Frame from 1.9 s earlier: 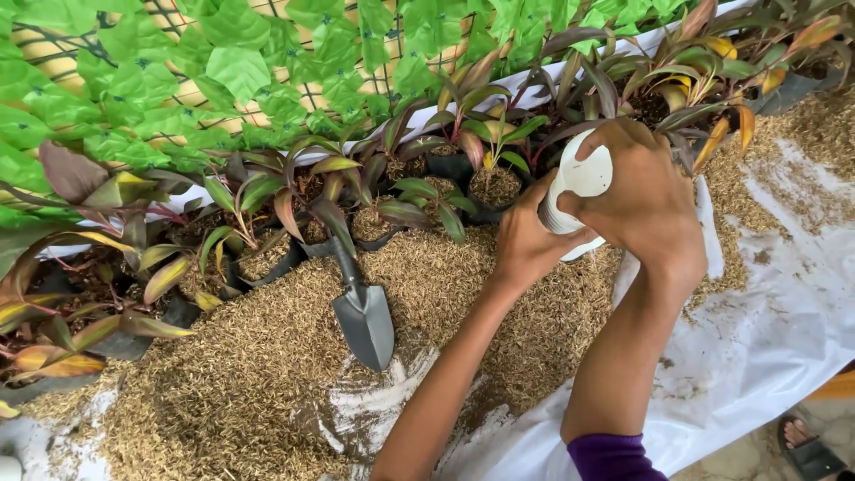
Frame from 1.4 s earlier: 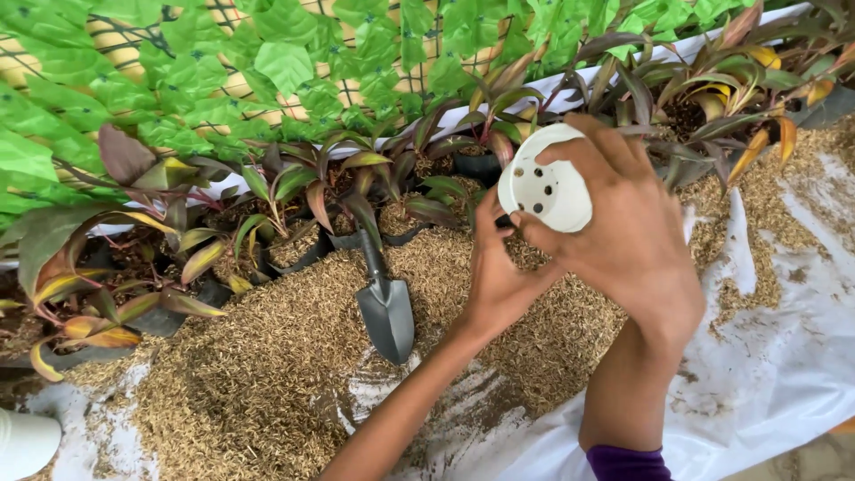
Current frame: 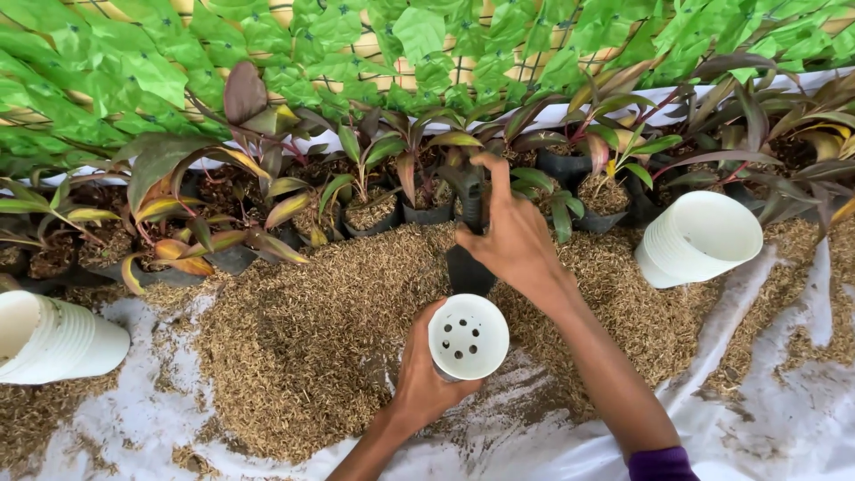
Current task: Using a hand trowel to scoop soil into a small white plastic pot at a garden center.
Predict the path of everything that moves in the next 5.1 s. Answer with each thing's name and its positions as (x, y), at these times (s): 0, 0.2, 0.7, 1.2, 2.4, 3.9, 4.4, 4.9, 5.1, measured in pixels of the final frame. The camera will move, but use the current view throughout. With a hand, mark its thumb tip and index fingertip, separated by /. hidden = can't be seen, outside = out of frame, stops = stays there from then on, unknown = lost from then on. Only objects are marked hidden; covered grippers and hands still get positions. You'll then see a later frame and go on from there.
small white plastic pot: (468, 338) (469, 337) (468, 341) (468, 343) (487, 361) (447, 329) stops
black hand trowel: (472, 240) (482, 244) (507, 258) (514, 270) (416, 315) (500, 268) (499, 267) (492, 265) (493, 263)
left hand: (478, 376)/(439, 303) (477, 377)/(441, 301) (473, 381)/(441, 300) (475, 383)/(442, 305) (487, 409)/(474, 329) (459, 368)/(404, 296) (450, 370)/(404, 298) (452, 369)/(406, 294) (466, 361)/(405, 299)
right hand: (467, 238)/(479, 166) (477, 237)/(486, 196) (509, 250)/(546, 241) (528, 261)/(566, 247) (425, 307)/(448, 309) (529, 261)/(532, 255) (531, 259)/(532, 240) (524, 259)/(523, 247) (524, 259)/(523, 242)

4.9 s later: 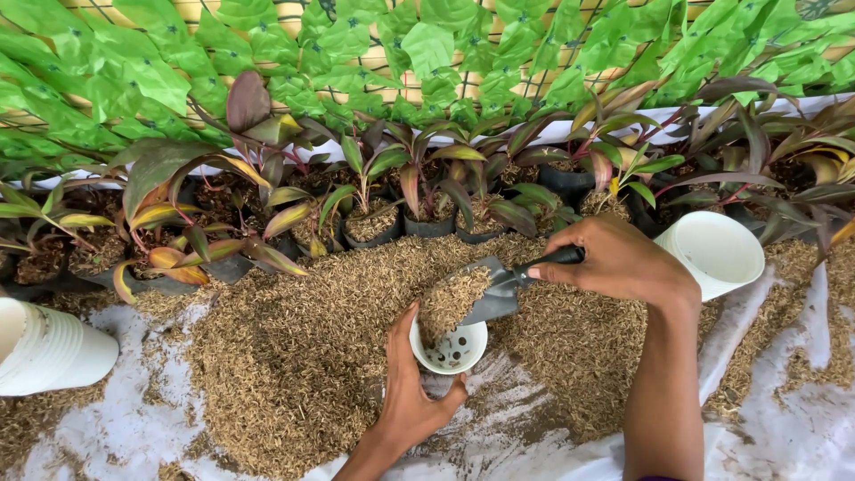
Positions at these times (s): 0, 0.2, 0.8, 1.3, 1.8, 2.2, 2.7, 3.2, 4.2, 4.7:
black hand trowel: (501, 282) (502, 280) (498, 274) (512, 245) (508, 251) (492, 256) (485, 261) (476, 267) (477, 259) (511, 264)
left hand: (456, 386)/(412, 307) (470, 378)/(410, 312) (465, 377)/(410, 313) (470, 373)/(412, 314) (470, 372)/(414, 313) (471, 373)/(414, 314) (470, 372)/(416, 314) (471, 373)/(416, 313) (467, 376)/(404, 314) (473, 380)/(408, 312)
right hand: (535, 277)/(533, 264) (534, 277)/(533, 259) (533, 274)/(526, 258) (547, 248)/(550, 229) (536, 247)/(543, 242) (525, 255)/(523, 240) (521, 262)/(512, 249) (508, 267)/(496, 267) (514, 257)/(504, 247) (560, 266)/(542, 241)

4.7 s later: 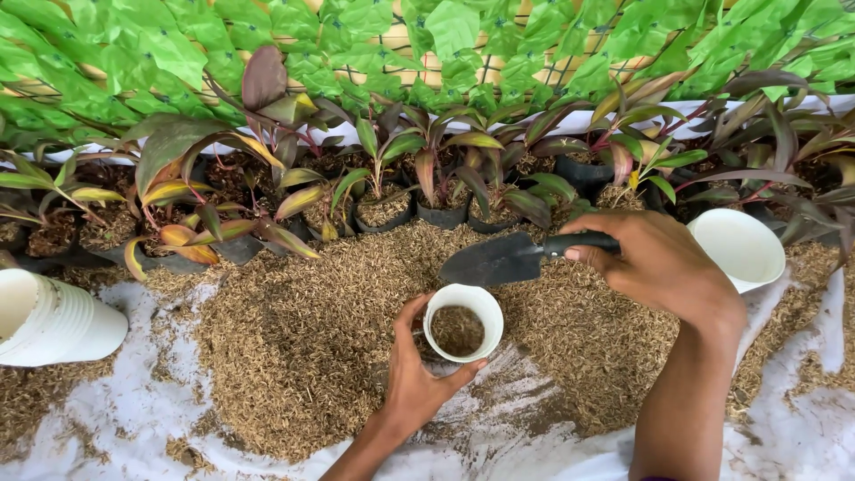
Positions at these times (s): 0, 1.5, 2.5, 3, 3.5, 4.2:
small white plastic pot: (462, 323) (476, 344) (474, 335) (471, 335) (450, 321) (447, 319)
black hand trowel: (526, 254) (472, 283) (476, 239) (455, 250) (511, 264) (519, 279)
left hand: (482, 369)/(418, 299) (492, 391)/(448, 313) (480, 387)/(445, 303) (474, 388)/(445, 309) (462, 364)/(414, 297) (469, 362)/(412, 295)
right hand: (577, 257)/(559, 232) (494, 271)/(491, 271) (523, 241)/(513, 235) (495, 245)/(488, 241) (557, 251)/(548, 247) (564, 268)/(554, 264)

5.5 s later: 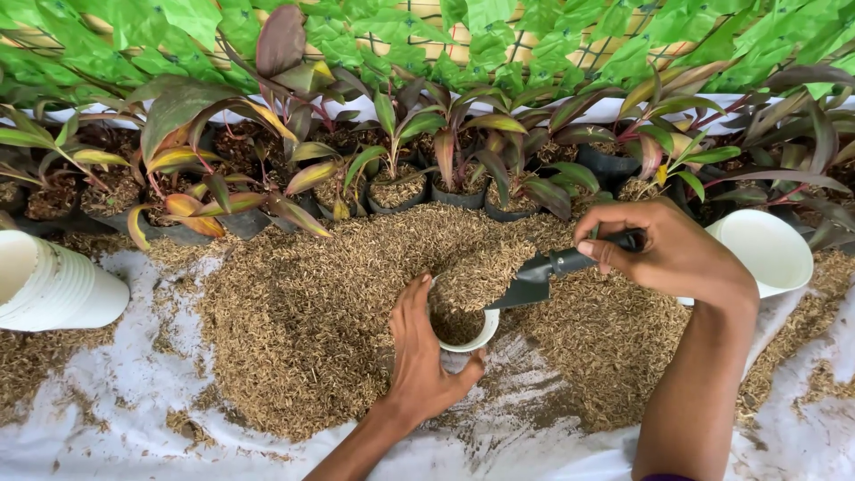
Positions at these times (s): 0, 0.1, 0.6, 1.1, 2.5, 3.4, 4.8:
black hand trowel: (537, 270) (538, 270) (531, 274) (517, 281) (456, 275) (459, 268) (464, 283)
left hand: (480, 356)/(428, 281) (472, 358)/(429, 282) (473, 354)/(424, 281) (483, 339)/(421, 284) (478, 339)/(423, 284) (477, 340)/(416, 285) (467, 343)/(420, 281)
right hand: (590, 260)/(574, 257) (599, 262)/(574, 256) (576, 261)/(565, 258) (555, 269)/(547, 266) (457, 272)/(468, 271) (458, 264)/(470, 262) (459, 295)/(466, 272)

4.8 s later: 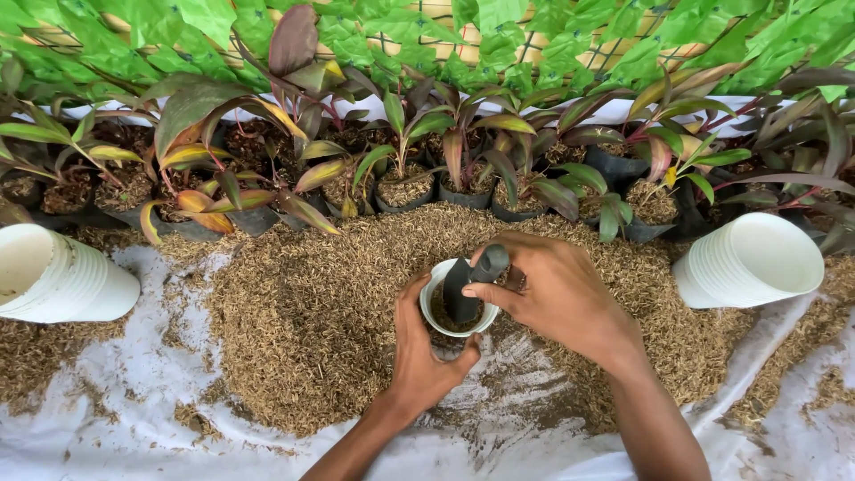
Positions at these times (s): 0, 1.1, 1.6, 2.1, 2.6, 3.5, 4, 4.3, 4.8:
black hand trowel: (472, 281) (477, 261) (466, 263) (468, 257) (456, 273) (465, 258) (467, 253) (470, 251) (467, 262)
right hand: (467, 293)/(474, 270) (467, 254)/(488, 257) (455, 259)/(478, 261) (468, 258)/(479, 252) (455, 279)/(461, 273) (456, 250)/(479, 259) (452, 247)/(473, 253) (456, 243)/(480, 258) (454, 255)/(477, 264)

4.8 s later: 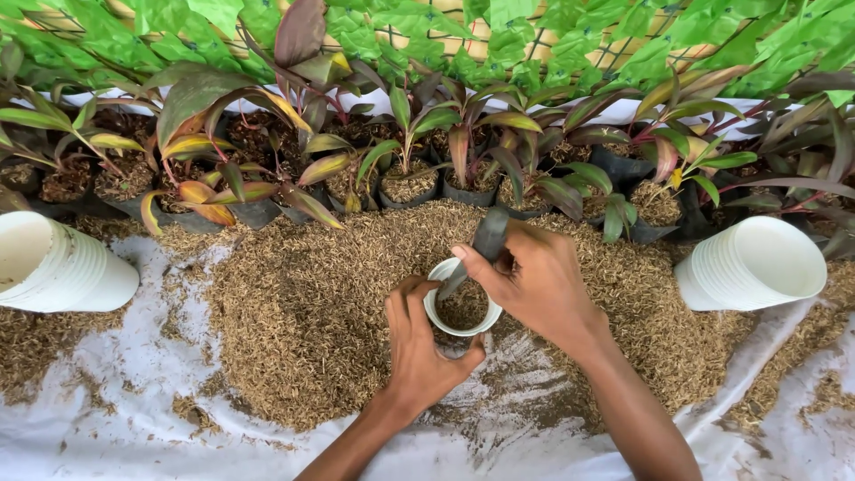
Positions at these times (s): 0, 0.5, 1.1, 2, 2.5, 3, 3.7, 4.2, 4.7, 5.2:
right hand: (460, 252)/(483, 261) (462, 252)/(482, 259) (466, 244)/(488, 257) (459, 258)/(472, 246) (472, 265)/(484, 261) (470, 268)/(478, 255) (480, 249)/(496, 247) (469, 260)/(490, 262) (470, 258)/(480, 258) (463, 255)/(479, 255)

